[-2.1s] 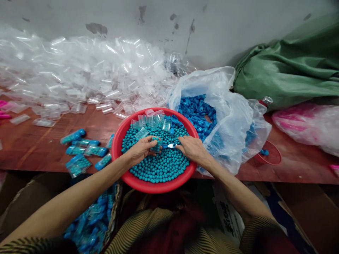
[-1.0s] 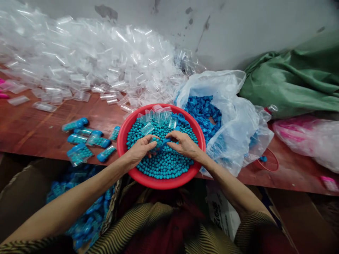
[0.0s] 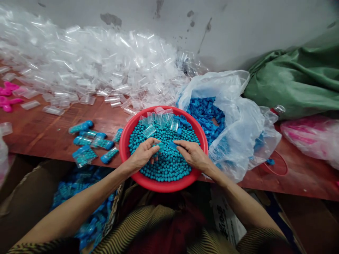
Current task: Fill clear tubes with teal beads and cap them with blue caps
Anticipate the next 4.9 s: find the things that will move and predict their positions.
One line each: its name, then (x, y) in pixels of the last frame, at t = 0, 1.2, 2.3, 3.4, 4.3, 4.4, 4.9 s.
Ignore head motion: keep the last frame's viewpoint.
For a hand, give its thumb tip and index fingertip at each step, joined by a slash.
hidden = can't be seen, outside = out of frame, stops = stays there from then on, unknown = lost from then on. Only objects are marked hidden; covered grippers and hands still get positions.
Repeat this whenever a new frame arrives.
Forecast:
clear plastic tube: (158, 150) (159, 153) (166, 158) (157, 154) hidden hidden hidden
blue cap: (162, 145) (162, 146) (164, 146) (155, 144) hidden hidden hidden
clear plastic tube: (149, 131) (149, 131) (149, 131) (149, 131) (153, 128) (154, 128) (163, 137)
left hand: (163, 147)/(161, 144) (166, 148)/(165, 143) (170, 148)/(168, 144) (156, 147)/(156, 140) (153, 133)/(150, 129) (154, 134)/(151, 130) (166, 138)/(163, 135)
right hand: (175, 148)/(169, 144) (169, 149)/(164, 144) (157, 163)/(163, 141) (157, 167)/(160, 140) (186, 126)/(186, 122) (188, 125)/(186, 124) (181, 144)/(181, 139)

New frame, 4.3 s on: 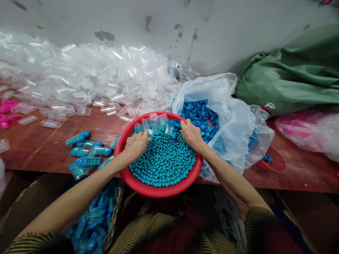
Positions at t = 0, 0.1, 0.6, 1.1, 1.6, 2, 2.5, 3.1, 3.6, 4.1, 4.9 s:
clear plastic tube: (149, 134) (149, 134) (159, 142) (159, 148) (163, 152) (166, 150) (170, 148) (159, 149) (167, 152) (164, 151) (166, 156)
blue cap: hidden hidden hidden hidden hidden hidden hidden (171, 153) (173, 146) (172, 142) (170, 148)
left hand: (149, 139)/(146, 136) (150, 140)/(148, 136) (162, 143)/(159, 141) (163, 154)/(162, 149) (161, 157)/(163, 153) (170, 157)/(172, 155) (175, 147)/(175, 145) (164, 146)/(162, 146) (175, 154)/(171, 154) (170, 151)/(168, 149) (173, 157)/(172, 149)
right hand: (181, 130)/(180, 126) (182, 129)/(181, 128) (178, 147)/(177, 143) (178, 143)/(177, 145) (168, 152)/(170, 150) (177, 126)/(176, 123) (183, 130)/(181, 130) (173, 163)/(170, 161) (175, 145)/(170, 144) (175, 146)/(171, 140) (174, 153)/(167, 146)

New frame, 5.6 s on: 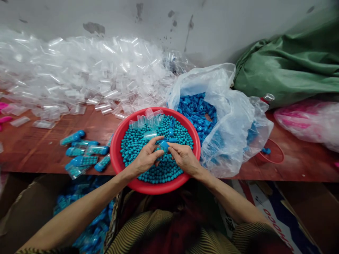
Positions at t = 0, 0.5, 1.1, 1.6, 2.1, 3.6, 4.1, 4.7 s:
clear plastic tube: (160, 153) (160, 156) (160, 155) (162, 163) hidden hidden hidden hidden
clear plastic tube: (151, 135) (151, 135) (151, 135) (151, 135) (151, 135) (164, 144) (162, 148) (161, 149)
blue cap: hidden hidden hidden hidden (163, 140) (170, 138) (168, 139) (164, 141)
left hand: (166, 152)/(165, 138) (164, 150)/(164, 144) (165, 151)/(163, 139) (167, 152)/(164, 149) unknown
right hand: (168, 148)/(161, 146) (167, 153)/(162, 150) (159, 158)/(157, 141) (154, 168)/(157, 140) (165, 153)/(164, 142) (172, 140)/(168, 137) (172, 142)/(168, 139) (169, 141)/(165, 142)

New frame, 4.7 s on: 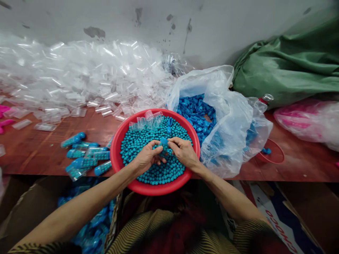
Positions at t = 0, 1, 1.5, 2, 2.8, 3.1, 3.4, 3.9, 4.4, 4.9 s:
clear plastic tube: (160, 150) (161, 153) (159, 152) (159, 154) (160, 155) (163, 154) (159, 158) (86, 148) hidden hidden
blue cap: (164, 142) (163, 142) (162, 143) (162, 144) (158, 143) (161, 142) (157, 148) (94, 144) hidden hidden
left hand: (166, 147)/(162, 146) (167, 145)/(166, 138) (165, 147)/(165, 138) (164, 147)/(163, 138) (164, 143)/(163, 140) (165, 144)/(165, 138) (162, 150)/(163, 150) (97, 142)/(95, 138) (156, 134)/(153, 126) (159, 132)/(158, 131)
right hand: (169, 143)/(165, 143) (170, 145)/(164, 145) (173, 148)/(169, 144) (162, 150)/(158, 140) (154, 160)/(158, 139) (158, 161)/(161, 135) (155, 165)/(155, 140) (167, 137)/(166, 129) (167, 133)/(168, 128) (171, 138)/(169, 135)

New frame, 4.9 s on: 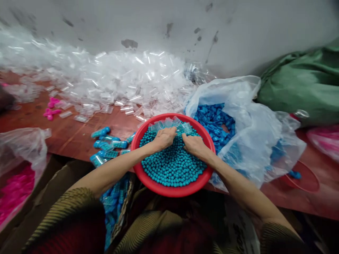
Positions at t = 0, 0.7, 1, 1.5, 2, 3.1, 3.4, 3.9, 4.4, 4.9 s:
clear plastic tube: hidden (181, 146) (181, 147) (177, 149) (175, 150) (177, 156) (177, 157) (177, 157) (177, 161) (178, 165)
blue cap: hidden (190, 140) (191, 141) (186, 147) (186, 143) (181, 151) (182, 152) (181, 152) (177, 148) (176, 150)
left hand: (176, 135)/(175, 134) (187, 147)/(181, 148) (185, 147)/(180, 148) (181, 148)/(175, 150) (182, 150)/(180, 147) (183, 154)/(183, 144) (183, 155)/(184, 145) (183, 154)/(181, 148) (182, 153)/(181, 143) (182, 153)/(182, 151)
right hand: (187, 143)/(185, 139) (190, 142)/(186, 138) (192, 144)/(188, 139) (188, 149)/(184, 143) (187, 145)/(183, 145) (184, 151)/(185, 153) (185, 151)/(186, 156) (188, 154)/(184, 150) (171, 164)/(176, 141) (170, 168)/(175, 141)

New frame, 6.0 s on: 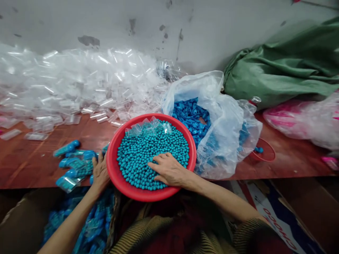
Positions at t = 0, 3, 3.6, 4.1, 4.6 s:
handful of blue caps: hidden (190, 115) (174, 131) (170, 142) (173, 136)
right hand: (154, 180)/(149, 167) (196, 110)/(193, 106) (169, 128)/(167, 120) (167, 138)/(164, 131) (164, 158)/(160, 154)

